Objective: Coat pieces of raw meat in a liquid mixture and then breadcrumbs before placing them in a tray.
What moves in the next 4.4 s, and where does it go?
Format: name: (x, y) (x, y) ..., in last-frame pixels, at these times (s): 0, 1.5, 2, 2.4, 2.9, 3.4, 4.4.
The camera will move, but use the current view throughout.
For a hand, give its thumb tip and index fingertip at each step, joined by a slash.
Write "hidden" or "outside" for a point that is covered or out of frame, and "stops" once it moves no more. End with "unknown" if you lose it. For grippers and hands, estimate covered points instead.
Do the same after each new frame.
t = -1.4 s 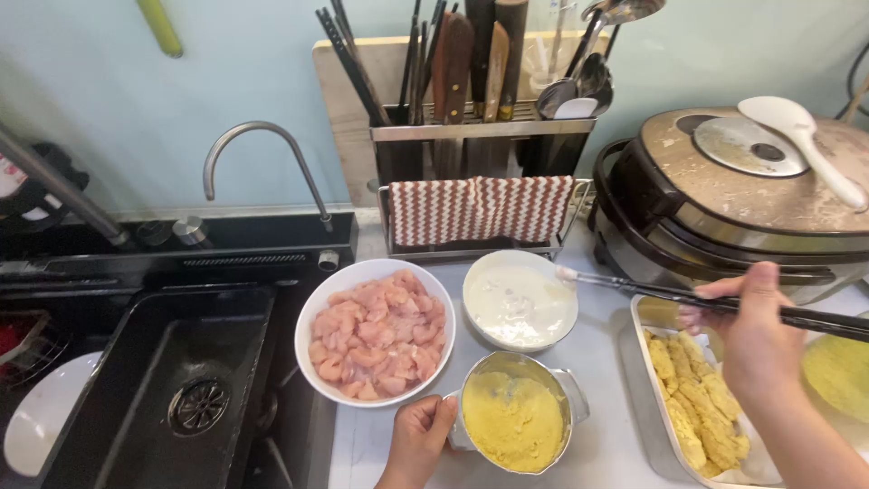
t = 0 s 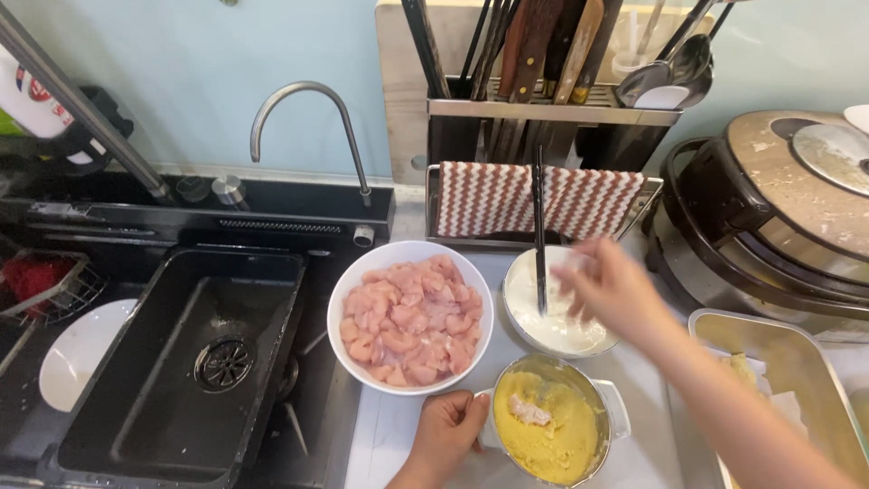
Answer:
right hand: (558, 269)/(569, 262) (528, 433)/(513, 395) (525, 431)/(520, 378) (527, 427)/(513, 395) (529, 427)/(516, 388) (528, 428)/(515, 394) (545, 410)/(523, 386)

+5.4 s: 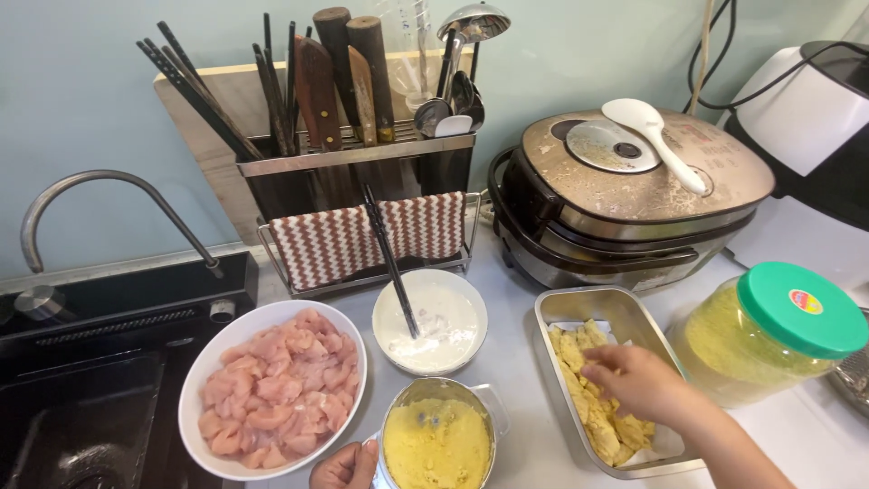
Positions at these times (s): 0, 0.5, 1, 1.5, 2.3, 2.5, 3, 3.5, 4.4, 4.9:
pair of black chopsticks: (391, 262) (391, 266) (486, 246) (479, 310) (494, 308) (481, 312) (583, 291) (595, 293) stops
right hand: (585, 371)/(584, 361) (383, 257)/(399, 258) (432, 231)/(450, 270) (433, 326)/(442, 328) (470, 298)/(464, 307) (448, 313)/(454, 318) (607, 260)/(573, 290) (613, 259)/(582, 292) (624, 257)/(591, 291) (624, 261)/(588, 293)

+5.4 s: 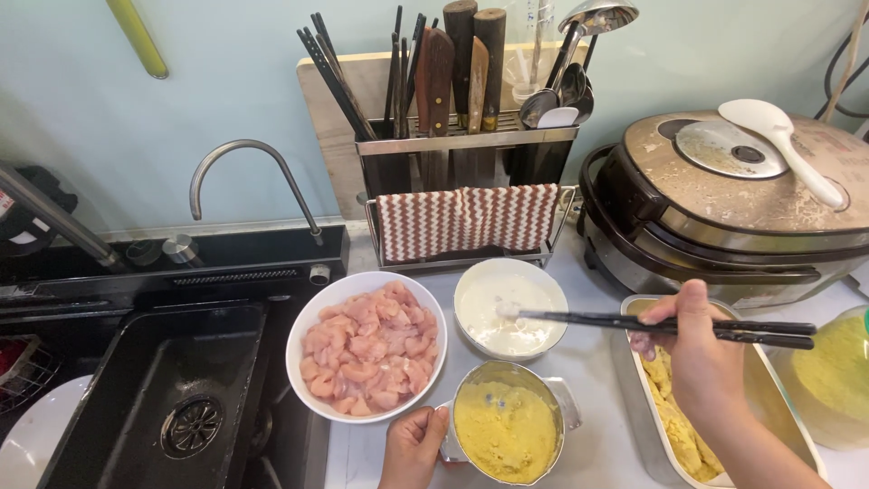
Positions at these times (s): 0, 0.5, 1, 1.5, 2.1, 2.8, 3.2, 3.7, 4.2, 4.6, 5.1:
pair of black chopsticks: (665, 325) (720, 300) (731, 300) (685, 361) (592, 255) (477, 244) stops
strip of raw meat: (508, 311) (561, 292) (568, 291) (525, 392) (494, 407) (494, 407) hidden hidden hidden hidden hidden
right hand: (703, 285)/(662, 320) (749, 257)/(700, 295) (762, 256)/(714, 295) (712, 314)/(683, 352) (579, 203)/(565, 260) (480, 441)/(487, 452) (495, 419)/(495, 399) (483, 436)/(480, 382) (482, 443)/(472, 410) (481, 432)/(474, 385) (483, 432)/(470, 403)

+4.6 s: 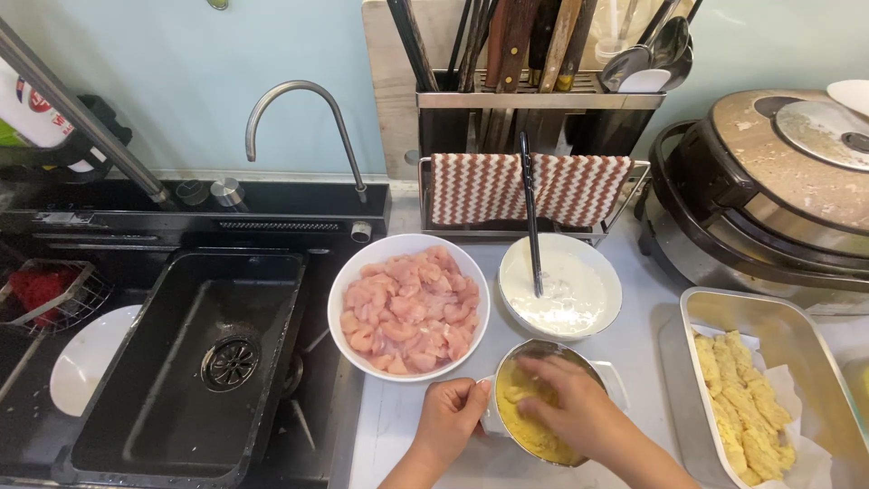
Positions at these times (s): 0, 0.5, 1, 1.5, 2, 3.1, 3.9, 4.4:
pair of black chopsticks: (531, 215) (531, 215) (531, 215) (531, 215) (531, 215) (531, 215) (531, 215) (593, 226)
strip of raw meat: hidden hidden hidden (530, 398) hidden (646, 365) hidden hidden
right hand: (524, 405)/(520, 357) (524, 405)/(512, 375) (530, 401)/(523, 360) (531, 409)/(518, 383) (530, 399)/(520, 367) (656, 348)/(624, 328) (669, 227)/(641, 224) (562, 197)/(576, 240)

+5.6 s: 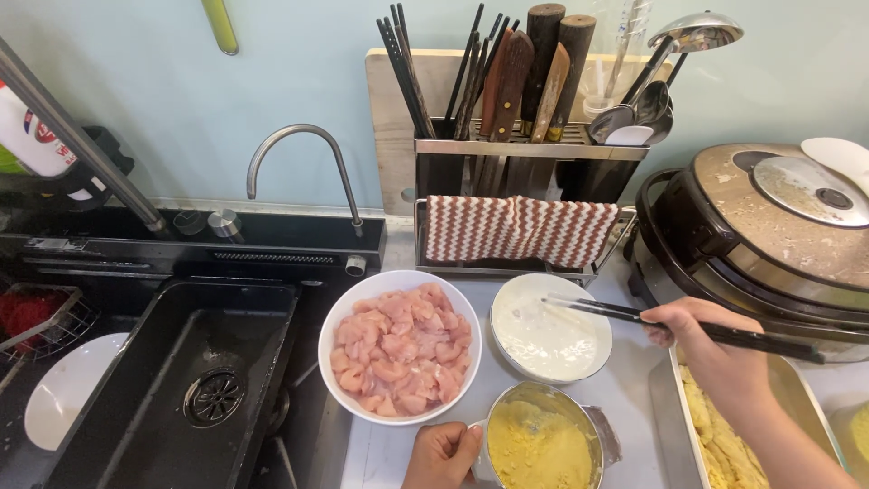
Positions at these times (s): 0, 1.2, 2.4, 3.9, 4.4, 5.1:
pair of black chopsticks: (682, 326) (712, 318) (691, 350) (757, 331) (782, 329) (802, 331)
strip of raw meat: hidden (544, 313) hidden (591, 311) (593, 302) (599, 303)
right hand: (667, 312)/(650, 318) (717, 286)/(684, 309) (664, 336)/(650, 345) (766, 297)/(721, 325) (803, 290)/(744, 321) (816, 294)/(755, 325)

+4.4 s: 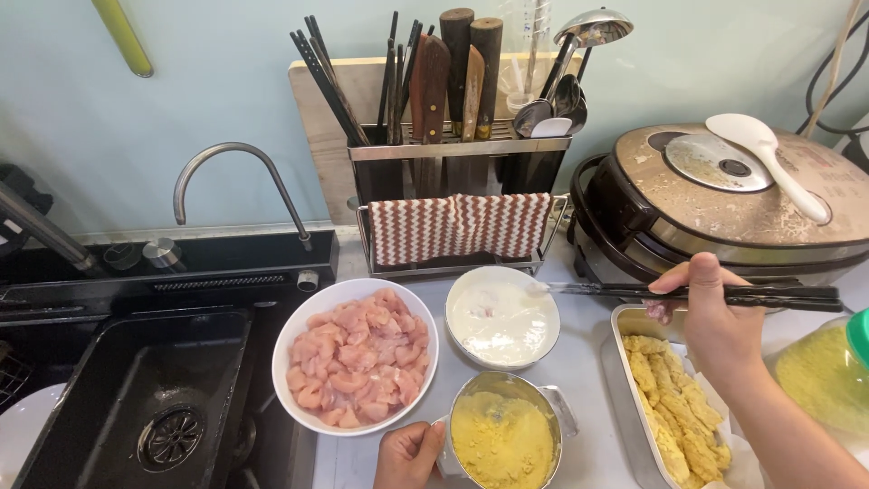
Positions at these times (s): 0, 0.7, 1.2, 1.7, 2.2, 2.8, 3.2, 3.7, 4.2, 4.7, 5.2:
pair of black chopsticks: (695, 293) (709, 293) (712, 295) (694, 301) (712, 295) (688, 327) (585, 367) (489, 249) (463, 252) stops
strip of raw meat: (538, 289) (542, 290) (536, 297) (550, 309) (541, 301) (525, 364) (486, 429) (486, 429) hidden hidden hidden
right hand: (705, 256)/(664, 290) (714, 259)/(671, 293) (721, 258)/(675, 294) (688, 266)/(661, 301) (717, 253)/(677, 294) (725, 273)/(686, 321) (549, 366)/(549, 379) (469, 225)/(489, 261) (481, 444)/(473, 442) (475, 445)/(462, 409) (476, 449)/(461, 406)

